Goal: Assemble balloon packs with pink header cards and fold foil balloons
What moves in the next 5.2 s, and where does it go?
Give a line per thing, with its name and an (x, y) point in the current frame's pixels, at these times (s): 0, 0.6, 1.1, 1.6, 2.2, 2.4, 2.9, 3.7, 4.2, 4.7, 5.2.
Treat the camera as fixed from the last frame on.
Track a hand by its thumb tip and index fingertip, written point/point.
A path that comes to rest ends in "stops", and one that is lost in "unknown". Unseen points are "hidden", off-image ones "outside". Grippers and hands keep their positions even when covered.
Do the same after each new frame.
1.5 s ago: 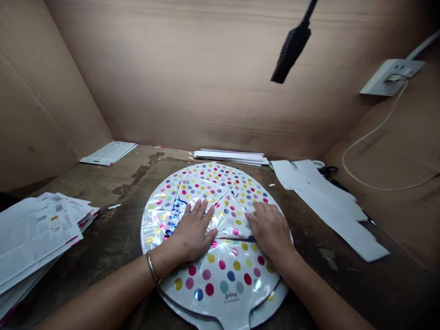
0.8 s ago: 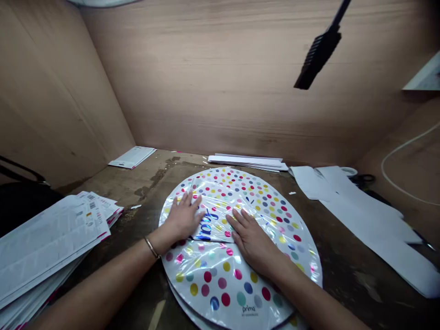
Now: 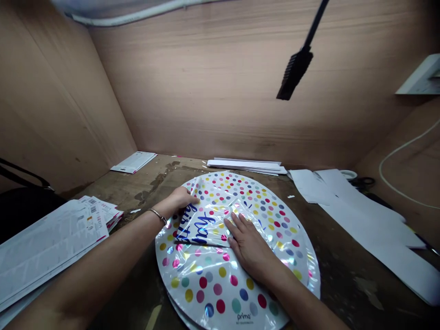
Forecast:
polka-dot happy birthday foil balloon: (212, 225) (231, 189) (219, 250) (225, 228) (223, 239) (223, 234) (223, 234) (238, 236) (237, 244) (222, 265) (221, 231)
left hand: (201, 200)/(193, 198) (210, 198)/(210, 191) (191, 248)/(201, 249) (195, 229)/(191, 238) (189, 239)/(191, 239) (191, 231)/(192, 230) (193, 227)/(198, 218) (221, 234)/(221, 213) (223, 253)/(226, 220) (207, 258)/(218, 256) (205, 252)/(209, 256)
right hand: (228, 240)/(225, 221) (269, 201)/(263, 197) (265, 275)/(246, 263) (263, 255)/(258, 255) (255, 254)/(251, 261) (252, 240)/(253, 250) (249, 238)/(252, 246) (272, 237)/(268, 224) (234, 221)/(237, 224) (248, 273)/(225, 252) (242, 253)/(235, 264)

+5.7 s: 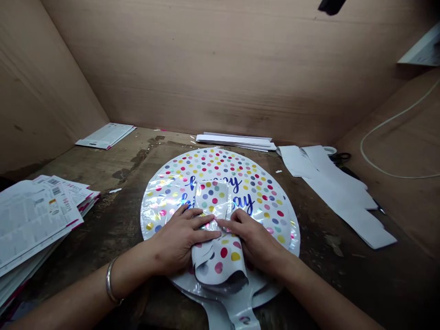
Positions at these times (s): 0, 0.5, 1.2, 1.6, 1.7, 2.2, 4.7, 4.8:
polka-dot happy birthday foil balloon: (217, 234) (215, 222) (216, 206) (217, 205) (218, 206) (231, 216) (280, 220) (285, 224)
white printed packaging sleeve with pink header: (36, 218) (36, 218) (36, 218) (36, 218) (36, 218) (36, 218) (94, 180) (209, 203)
left hand: (206, 251)/(221, 235) (195, 231)/(201, 232) (197, 211)/(202, 204) (209, 222)/(215, 209) (215, 232)/(216, 207) (210, 212)/(219, 206) (1, 294)/(25, 283) (182, 261)/(178, 259)
right hand: (231, 235)/(217, 222) (235, 229)/(224, 232) (231, 211)/(229, 211) (231, 227)/(223, 204) (238, 227)/(224, 202) (271, 221)/(247, 197) (286, 233)/(283, 215) (293, 225)/(287, 209)

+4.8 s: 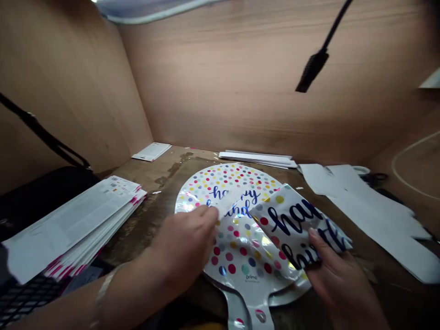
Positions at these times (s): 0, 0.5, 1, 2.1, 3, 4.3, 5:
polka-dot happy birthday foil balloon: (297, 227) (282, 240) (286, 232) (293, 222) (265, 231) hidden hidden
white printed packaging sleeve with pink header: (230, 204) (222, 208) (230, 211) (234, 217) (239, 227) (237, 218) (236, 219)
left hand: (212, 234)/(209, 235) (241, 235)/(236, 213) (238, 250)/(247, 217) (236, 242)/(248, 198) (235, 253)/(254, 207) (224, 242)/(229, 225) (224, 242)/(229, 226)
right hand: (303, 226)/(300, 216) (297, 235)/(297, 225) (296, 230)/(296, 222) (296, 217)/(293, 210) (263, 228)/(269, 236) (241, 242)/(235, 242) (238, 245)/(234, 250)

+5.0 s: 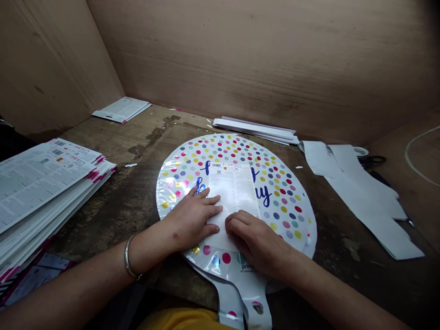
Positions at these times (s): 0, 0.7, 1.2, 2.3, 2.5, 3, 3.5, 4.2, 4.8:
white printed packaging sleeve with pink header: (232, 202) (234, 202) (233, 204) (234, 201) (234, 202) (233, 204) (240, 203) (233, 197) (231, 192)
left hand: (217, 229)/(223, 210) (214, 228)/(226, 211) (214, 228)/(225, 209) (213, 228)/(224, 210) (213, 228)/(224, 210) (212, 227)/(223, 209) (221, 228)/(230, 209) (224, 232)/(231, 230) (220, 224)/(224, 226)
right hand: (235, 234)/(230, 240) (227, 219)/(224, 224) (236, 215)/(233, 218) (233, 221)/(224, 218) (229, 224)/(225, 222) (264, 236)/(271, 243) (316, 253)/(305, 228) (261, 236)/(246, 221) (248, 227)/(248, 226)

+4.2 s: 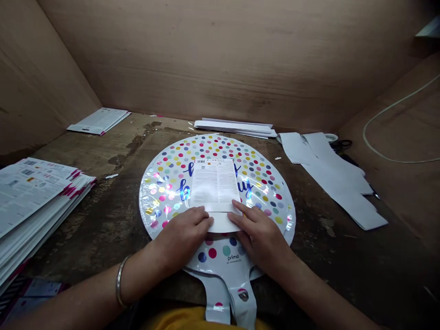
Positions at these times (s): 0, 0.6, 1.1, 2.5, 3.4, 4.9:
white printed packaging sleeve with pink header: (214, 194) (211, 189) (210, 192) (222, 199) (227, 204) (94, 116)
left hand: (206, 228)/(213, 225) (203, 222)/(206, 222) (202, 224)/(202, 226) (226, 227)/(220, 206) (226, 230)/(220, 209) (150, 133)/(148, 134)
right hand: (242, 227)/(228, 215) (229, 221)/(228, 219) (225, 220)/(224, 226) (249, 232)/(242, 213) (312, 263)/(309, 274) (216, 199)/(210, 205)

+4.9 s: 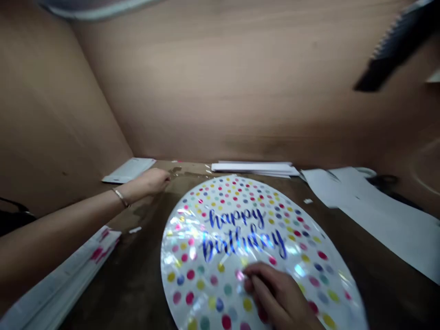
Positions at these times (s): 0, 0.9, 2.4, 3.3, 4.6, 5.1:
polka-dot happy birthday foil balloon: (244, 246) (245, 249) (327, 122) (263, 237) (241, 257) (239, 244)
left hand: (175, 187)/(173, 187) outside (250, 306)/(243, 250) outside/(250, 259) (190, 287)/(195, 274) (184, 277)/(195, 271)
right hand: (251, 275)/(242, 281) outside (430, 111)/(417, 94) (317, 329)/(290, 278) outside (320, 295)/(293, 260)

